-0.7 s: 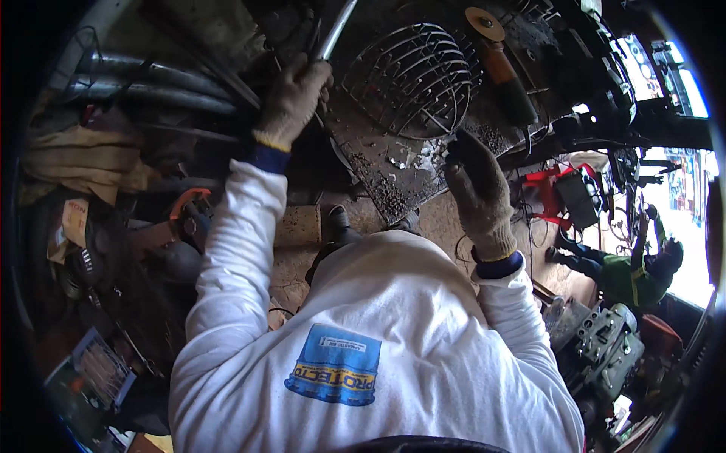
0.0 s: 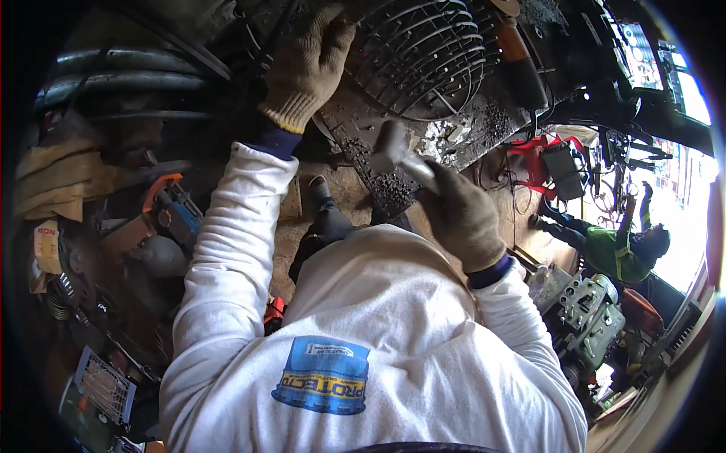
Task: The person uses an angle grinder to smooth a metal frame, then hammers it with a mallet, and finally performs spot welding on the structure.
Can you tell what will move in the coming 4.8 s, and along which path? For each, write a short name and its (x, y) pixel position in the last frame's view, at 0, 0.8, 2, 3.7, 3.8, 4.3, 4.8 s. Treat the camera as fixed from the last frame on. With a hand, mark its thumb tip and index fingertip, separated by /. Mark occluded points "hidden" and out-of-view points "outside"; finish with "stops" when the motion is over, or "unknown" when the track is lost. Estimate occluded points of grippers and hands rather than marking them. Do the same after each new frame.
metal mallet with steel handle: (413, 165) (394, 160) (365, 178) (370, 169) (374, 165) (380, 169) (439, 198)
left hand: (352, 36)/(344, 23) (354, 43)/(345, 33) (361, 47)/(351, 33) (355, 46)/(352, 38) (356, 45)/(353, 37) (353, 44)/(347, 39) (396, 92)/(383, 32)
right hand: (426, 190)/(434, 163) (409, 204)/(413, 168) (391, 212)/(397, 195) (395, 207)/(397, 183) (397, 205)/(398, 178) (404, 204)/(405, 182) (441, 234)/(442, 213)

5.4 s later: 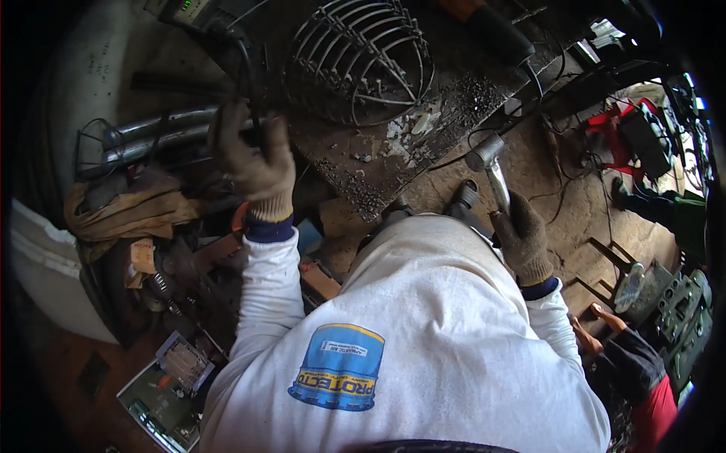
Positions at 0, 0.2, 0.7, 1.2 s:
metal mallet with steel handle: (496, 176) (513, 157) (348, 102) (256, 94)
left hand: (287, 119)/(250, 107) (374, 178)/(351, 156) (397, 192)/(384, 179) (274, 144)/(267, 153)
right hand: (495, 214)/(496, 196) (513, 192)/(510, 173) (468, 168)/(443, 119) (492, 194)/(492, 173)

